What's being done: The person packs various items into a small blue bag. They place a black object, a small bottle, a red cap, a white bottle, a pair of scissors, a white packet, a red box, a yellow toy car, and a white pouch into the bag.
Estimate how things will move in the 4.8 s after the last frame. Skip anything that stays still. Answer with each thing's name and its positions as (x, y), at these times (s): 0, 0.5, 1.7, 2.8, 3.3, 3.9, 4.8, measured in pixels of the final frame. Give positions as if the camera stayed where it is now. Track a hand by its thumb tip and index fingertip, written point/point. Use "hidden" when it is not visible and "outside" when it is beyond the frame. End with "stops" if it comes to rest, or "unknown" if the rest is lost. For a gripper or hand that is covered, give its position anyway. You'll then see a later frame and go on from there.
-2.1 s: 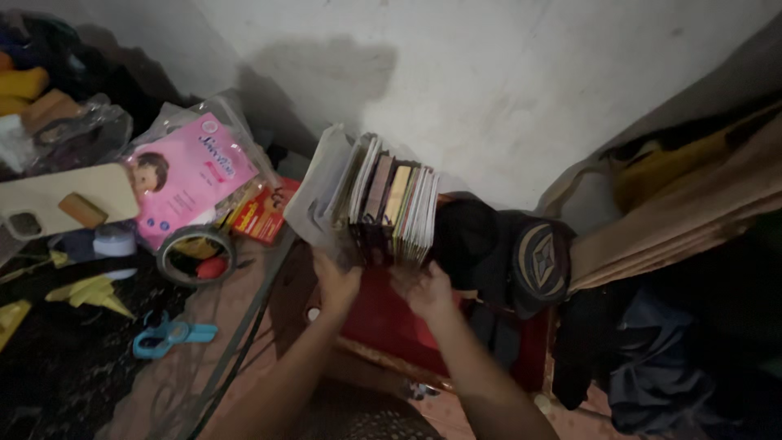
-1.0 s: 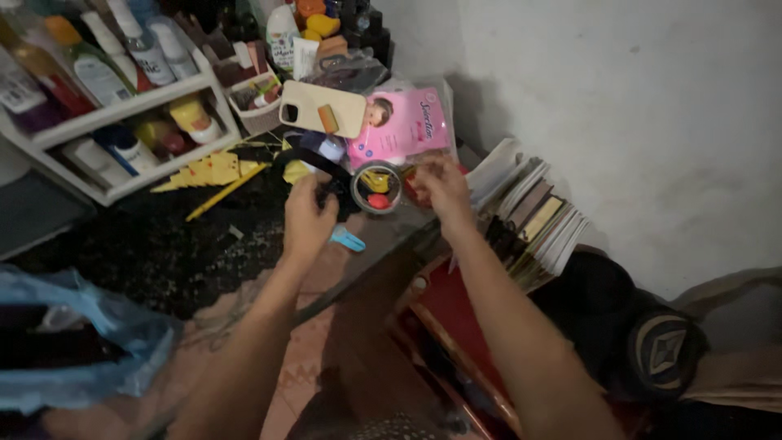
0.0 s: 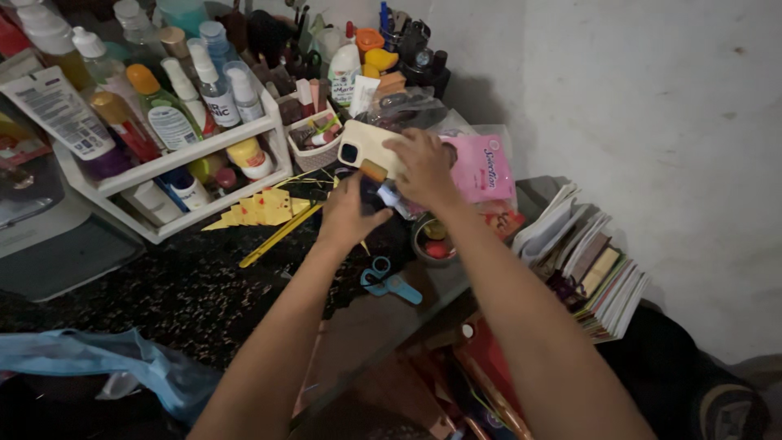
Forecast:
light blue mesh bag: (98, 385) (98, 385) (97, 379) (606, 394) (551, 394) (568, 404) (588, 402)
black belt with buckle: (364, 202) (359, 188) hidden hidden (399, 237) (399, 237) hidden
cream phone case: (373, 150) (373, 149) (393, 179) stops
small brown thread spool: (373, 171) (368, 171) (366, 194) stops
left hand: (388, 214)/(359, 170) (376, 194)/(351, 151) outside (615, 390)/(605, 359) (578, 423)/(564, 408) (547, 410)/(546, 404) (471, 279)/(486, 249)
right hand: (400, 173)/(386, 143) (394, 173)/(394, 140) (149, 374)/(162, 344) (652, 396)/(645, 396) (595, 403)/(593, 394) outside/(624, 439) (539, 337)/(542, 321)

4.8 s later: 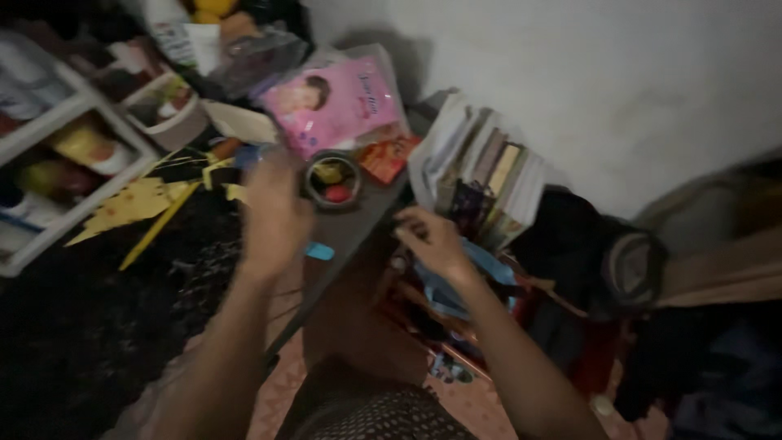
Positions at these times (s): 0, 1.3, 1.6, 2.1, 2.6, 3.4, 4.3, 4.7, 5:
black belt with buckle: hidden (403, 171) (380, 181) (494, 260) (569, 316) (631, 302) (574, 299) (528, 301) (528, 321)
left hand: (298, 196)/(299, 162) (231, 249)/(229, 239) (245, 201)/(231, 203) (493, 257)/(490, 246) (566, 291)/(567, 279) (630, 319)/(642, 278) (569, 306)/(565, 303) (563, 309)/(556, 303) (518, 344)/(537, 307)
right hand: (399, 231)/(401, 215) (485, 129)/(477, 129) (466, 169)/(461, 170) (533, 293)/(537, 282) (584, 349)/(595, 319) (656, 321)/(658, 296) (590, 311)/(589, 291) (539, 309)/(535, 293) (548, 316)/(532, 312)

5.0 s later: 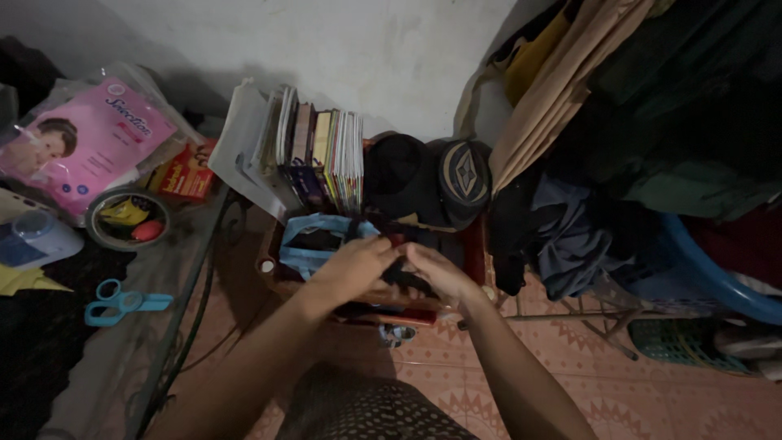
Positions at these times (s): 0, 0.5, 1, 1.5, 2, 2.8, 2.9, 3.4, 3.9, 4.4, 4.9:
black belt with buckle: (398, 266) (397, 255) (387, 259) (384, 257) (380, 257) (384, 268) (383, 254) (400, 252) (395, 239) (406, 249) (398, 235)
left hand: (394, 290)/(394, 251) (416, 277)/(407, 248) (396, 274)/(398, 259) (395, 259)/(392, 253) (397, 257)/(392, 250) (389, 298)/(388, 234) (396, 286)/(386, 223) (401, 278)/(386, 240) (429, 262)/(423, 222) (404, 276)/(399, 231) (402, 261)/(391, 229)
right hand: (404, 254)/(395, 258) (402, 264)/(397, 251) (397, 268)/(385, 257) (413, 253)/(390, 261) (390, 257)/(385, 268) (385, 268)/(382, 270) (395, 254)/(391, 255) (405, 237)/(397, 242) (407, 244)/(401, 231) (411, 236)/(410, 238) (403, 227)/(401, 227)

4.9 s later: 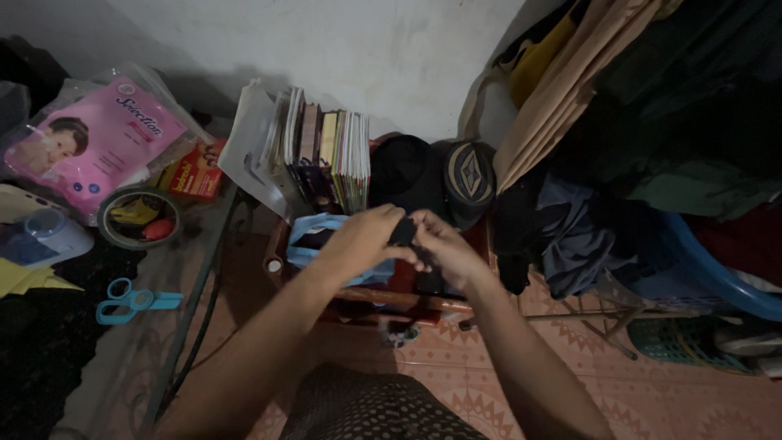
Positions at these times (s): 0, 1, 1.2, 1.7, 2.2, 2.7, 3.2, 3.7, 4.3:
light blue mesh bag: (320, 244) (320, 244) (320, 244) (320, 244) (320, 244) (308, 249) (321, 256) (321, 256) (350, 253)
black belt with buckle: (404, 233) (378, 213) (359, 200) (353, 230) (343, 242) (330, 251) hidden hidden hidden
roll of clear tape: (139, 219) (139, 219) (139, 219) (139, 219) (139, 219) (139, 219) (141, 233) (264, 209) (365, 225)
left hand: (409, 259)/(398, 227) (369, 247)/(361, 207) (370, 232)/(362, 186) (343, 257)/(341, 222) (339, 262)/(336, 233) (295, 249)/(289, 234) (128, 224)/(129, 207) (243, 214)/(236, 199) (344, 261)/(347, 256)
right hand: (410, 225)/(407, 225) (373, 213)/(373, 200) (369, 212)/(367, 192) (349, 225)/(353, 215) (349, 246)/(347, 233) (342, 254)/(344, 239) (289, 243)/(288, 224) (311, 208)/(313, 192) (391, 237)/(386, 216)

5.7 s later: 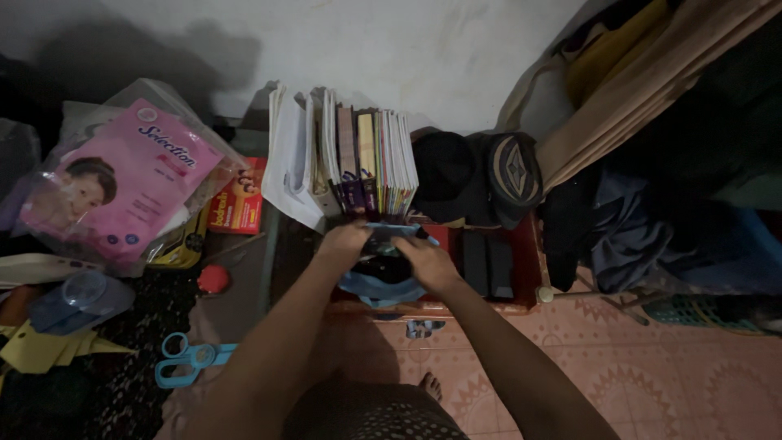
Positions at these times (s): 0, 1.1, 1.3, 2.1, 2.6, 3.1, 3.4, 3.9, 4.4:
light blue mesh bag: (385, 265) (380, 255) (381, 255) (389, 254) (377, 257) (369, 253) (369, 251) (381, 256) (371, 259)
left hand: (365, 236)/(370, 230) (343, 226)/(349, 222) (342, 235)/(338, 229) (375, 275)/(367, 266) (426, 270)/(427, 235) (432, 258)/(432, 254) (439, 247)/(430, 255) (346, 238)/(339, 240) (332, 239)/(324, 239)
right hand: (415, 257)/(395, 239) (405, 245)/(404, 240) (411, 267)/(396, 262) (441, 262)/(438, 262) (445, 255)/(444, 264) (437, 252)/(434, 251) (429, 268)/(427, 246) (431, 254)/(429, 245) (379, 242)/(380, 240)

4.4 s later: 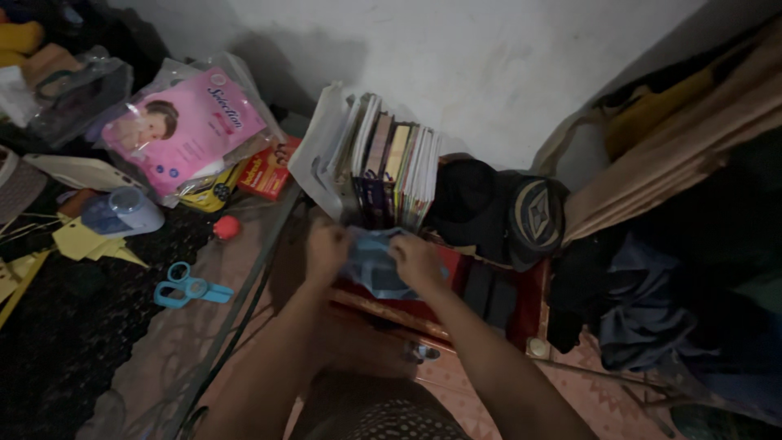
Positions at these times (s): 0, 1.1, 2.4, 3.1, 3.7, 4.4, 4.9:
blue and white pencil sharpener: (122, 213) (124, 223) (499, 307) (519, 306) (539, 313) (520, 303) (471, 319)
flat black case: (490, 298) (490, 298) (490, 298) (503, 302) (540, 319) (581, 302) (581, 302)
left hand: (351, 236)/(344, 235) (168, 226)/(84, 213) (437, 306)/(451, 285) (482, 307)/(466, 308) (504, 322)/(492, 311) (486, 308)/(475, 310) (454, 291)/(449, 305)
right hand: (394, 251)/(395, 249) (306, 248)/(309, 219) (503, 300)/(508, 292) (535, 308)/(521, 302) (557, 313)/(543, 310) (533, 305)/(527, 292) (468, 333)/(469, 307)

